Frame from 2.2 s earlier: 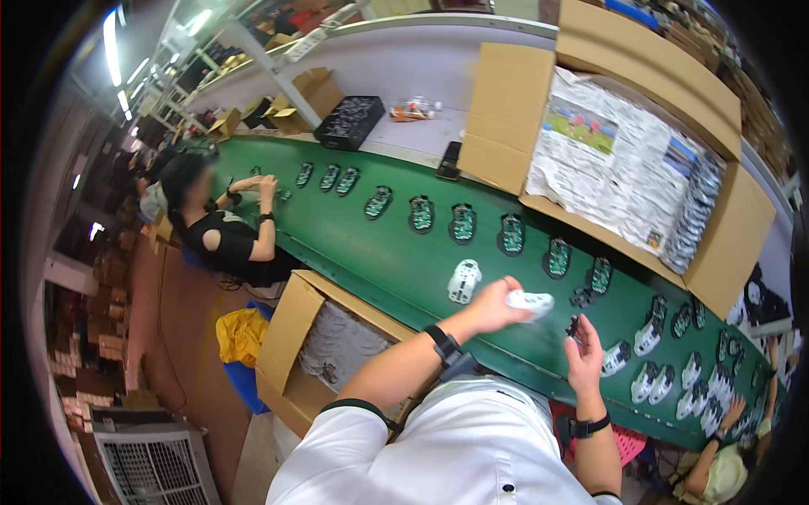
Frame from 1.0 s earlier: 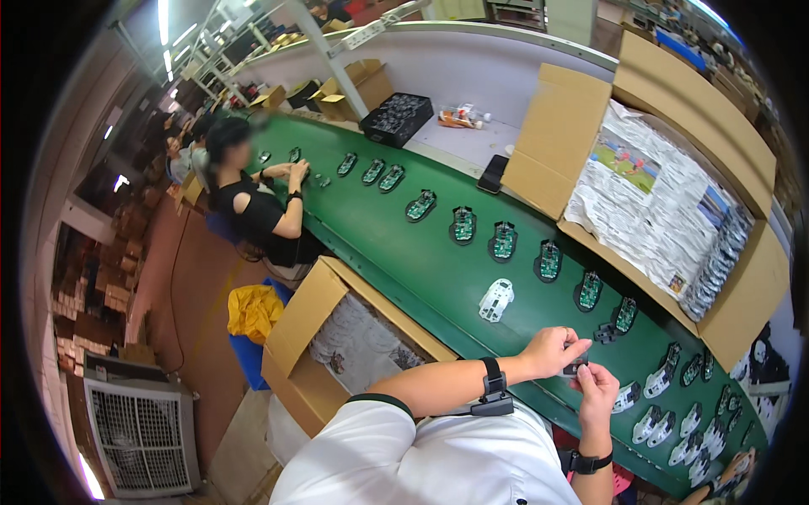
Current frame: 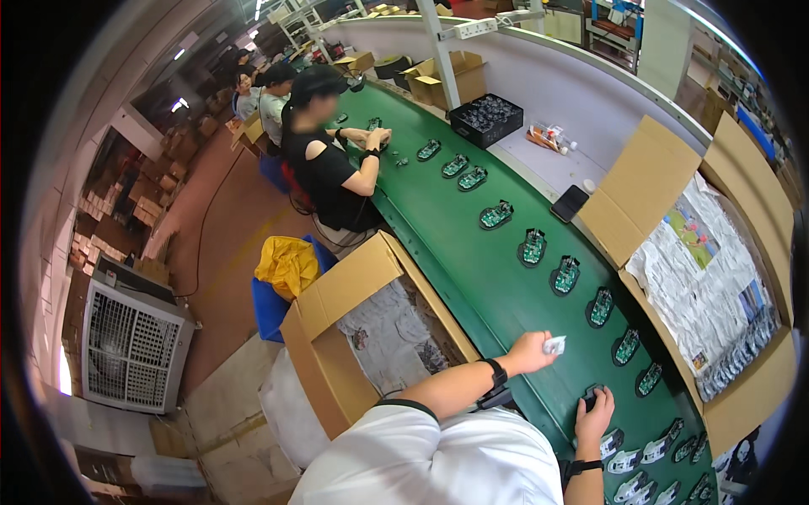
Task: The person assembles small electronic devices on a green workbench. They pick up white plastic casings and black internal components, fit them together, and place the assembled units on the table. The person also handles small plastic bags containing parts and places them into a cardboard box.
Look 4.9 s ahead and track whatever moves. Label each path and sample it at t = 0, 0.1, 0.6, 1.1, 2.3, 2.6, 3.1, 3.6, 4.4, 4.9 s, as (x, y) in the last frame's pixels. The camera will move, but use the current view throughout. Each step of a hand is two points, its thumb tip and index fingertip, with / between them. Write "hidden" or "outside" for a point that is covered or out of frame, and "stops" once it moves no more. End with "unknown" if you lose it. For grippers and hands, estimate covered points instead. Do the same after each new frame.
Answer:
white mouse shell: (552, 346) (549, 358) (598, 371) (601, 392) (606, 416) (629, 440) stops
black mouse button piece: (590, 396) (591, 397) (607, 384) (612, 404) (616, 411) (640, 435) stops
bunch of bagged black parts: (751, 338) (751, 338) (751, 338) (751, 338) (751, 338) (751, 338) (745, 338) (734, 343) (725, 331) (550, 331)
left hand: (555, 357)/(548, 346) (547, 365)/(548, 350) (598, 386)/(607, 361) (597, 414)/(604, 396) (611, 401)/(617, 386) (570, 395)/(572, 376) (471, 411)/(462, 397) (475, 413)/(470, 402) (460, 409)/(455, 396) (524, 325)/(516, 314)
right hand: (583, 403)/(598, 392) (585, 404)/(601, 391) (605, 386)/(614, 371) (599, 404)/(600, 391) (608, 415)/(608, 408) (702, 385)/(723, 369) (733, 365)/(749, 318) (729, 349)/(737, 321) (713, 346)/(736, 326) (585, 367)/(603, 361)

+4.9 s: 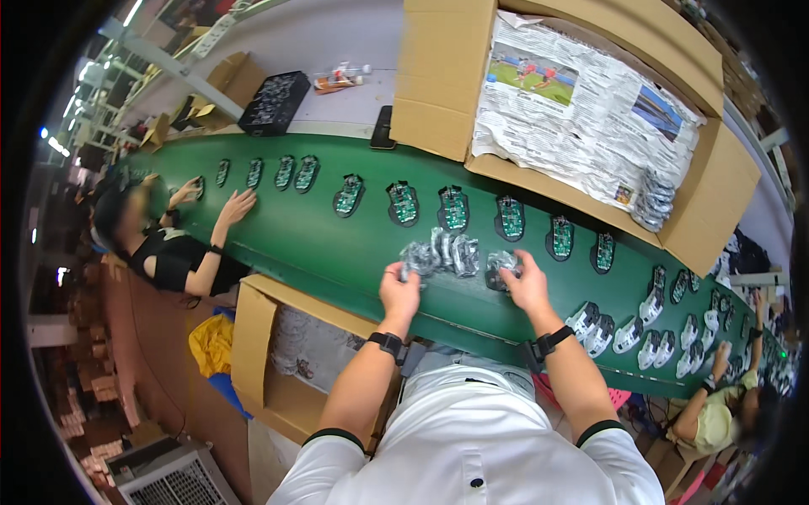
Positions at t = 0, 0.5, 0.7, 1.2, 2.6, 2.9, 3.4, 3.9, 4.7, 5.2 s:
bunch of clear plastic bags: hidden hidden hidden hidden hidden hidden (533, 282) (532, 284) (532, 324) (517, 336)
left hand: (416, 269)/(403, 263) (482, 296)/(477, 256) (501, 295)/(505, 283) (493, 305)/(499, 310) (518, 264)/(514, 261) (524, 272)/(526, 267) (515, 290)/(516, 287) (515, 284)/(516, 280) (500, 280)/(501, 274) (509, 298)/(519, 282)
right hand: (502, 271)/(518, 252) (506, 282)/(501, 280) (499, 291)/(499, 278) (515, 295)/(514, 289) (527, 283)/(538, 266) (538, 275)/(544, 269) (543, 297)/(547, 295) (549, 292)/(553, 289) (534, 296)/(541, 289) (526, 306)/(526, 304)

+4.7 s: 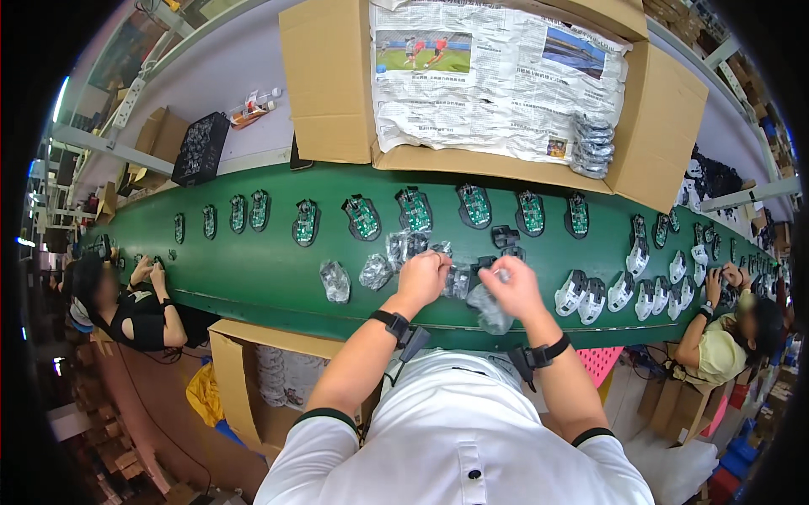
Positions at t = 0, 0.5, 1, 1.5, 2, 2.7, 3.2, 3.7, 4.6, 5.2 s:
bunch of clear plastic bags: (490, 307) (476, 323) (488, 337) (482, 322) (494, 302) (488, 355) (477, 285) (481, 292) (528, 296) (492, 300)
left hand: (447, 270)/(447, 263) (454, 287)/(459, 268) (456, 292)/(458, 288) (447, 284)/(447, 279) (452, 290)/(454, 286) (428, 243)/(425, 234) (443, 275)/(440, 266) (424, 278)/(421, 274) (479, 269)/(474, 253) (479, 258)/(479, 256)
right hand: (485, 277)/(491, 268) (477, 291)/(478, 288) (481, 296)/(480, 283) (485, 288)/(481, 280) (501, 266)/(498, 258) (483, 335)/(477, 317) (472, 262)/(469, 246) (479, 280)/(480, 274) (542, 281)/(546, 283) (499, 284)/(509, 254)

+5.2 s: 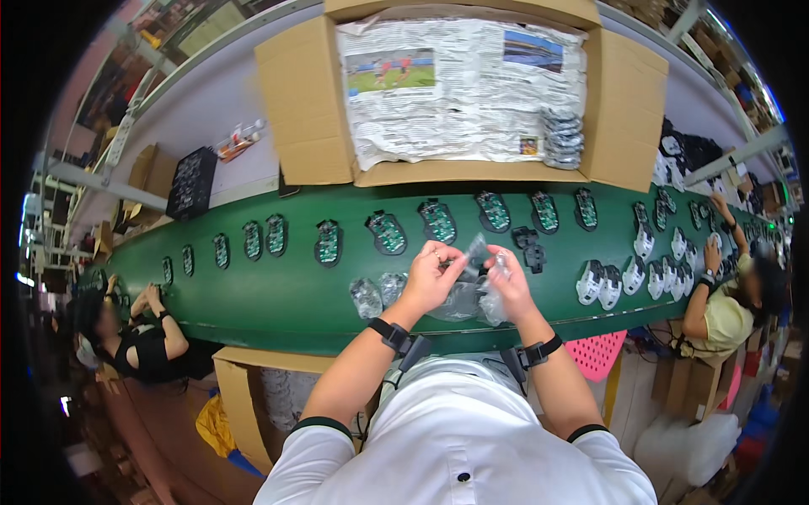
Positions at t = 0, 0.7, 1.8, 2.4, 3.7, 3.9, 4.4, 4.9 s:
bunch of clear plastic bags: (478, 299) (451, 304) (466, 276) (461, 286) (469, 303) (469, 324) (454, 311) (451, 301)
left hand: (461, 260)/(460, 258) (434, 293)/(435, 275) (413, 282)/(409, 266) (430, 271)/(419, 271) (407, 281)/(411, 269) (404, 285)/(421, 275) (390, 294)/(403, 291) (405, 288)/(412, 280)
right hand: (483, 283)/(489, 253) (451, 294)/(456, 283) (470, 251)/(474, 249) (479, 267)/(470, 262) (480, 291)/(488, 299) (459, 291)/(463, 278) (452, 284)/(448, 274) (450, 273)/(448, 260)

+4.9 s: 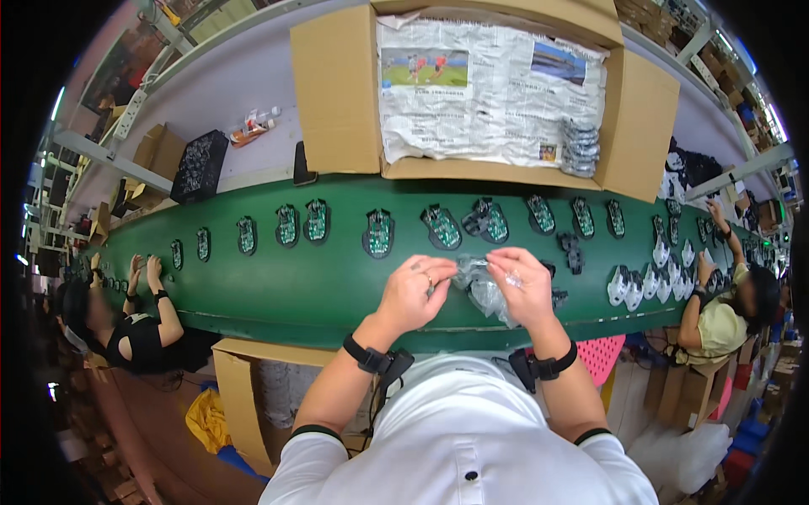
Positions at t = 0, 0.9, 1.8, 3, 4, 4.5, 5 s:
bunch of clear plastic bags: (492, 298) (505, 305) (493, 290) (482, 389) hidden hidden hidden
pile of black plastic pieces: (485, 280) (485, 280) (485, 280) (485, 280) (485, 280) (485, 280) (585, 272)
left hand: (445, 283)/(454, 276) (421, 277)/(419, 268) (432, 281)/(446, 276) (478, 383)/(457, 368) (411, 470)/(409, 465) (363, 493)/(349, 482) (535, 238)/(530, 212)
right hand: (492, 270)/(490, 257) (511, 288)/(525, 299) (489, 268)/(491, 261) (484, 371)/(467, 381) (571, 433)/(581, 429) (584, 328)/(601, 294) (576, 326)/(576, 281)

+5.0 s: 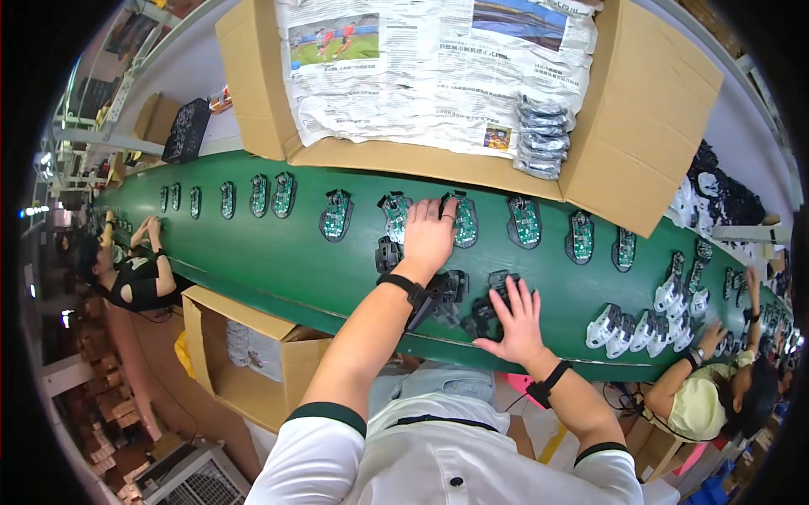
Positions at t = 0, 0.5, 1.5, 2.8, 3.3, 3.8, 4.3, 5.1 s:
pile of black plastic pieces: (458, 300) (437, 289) (271, 261) (289, 257) stops
black mouse button piece: hidden hidden hidden (324, 247) (378, 274) (400, 281) (402, 281) (288, 314)
white mouse shell: hidden hidden hidden (240, 342) (216, 250) (235, 255) (236, 248) (271, 316)
left hand: (454, 230)/(452, 200) (426, 294)/(417, 252) (241, 297)/(225, 290) (243, 346)/(238, 333) (227, 250)/(217, 229) (248, 265)/(229, 252) (253, 257)/(222, 247) (280, 327)/(271, 286)
right hand: (478, 341)/(492, 292) (443, 347)/(436, 302) (296, 282)/(273, 256) (325, 259)/(320, 233) (377, 285)/(372, 260) (401, 298)/(398, 268) (399, 294)/(407, 266) (289, 335)/(283, 295)

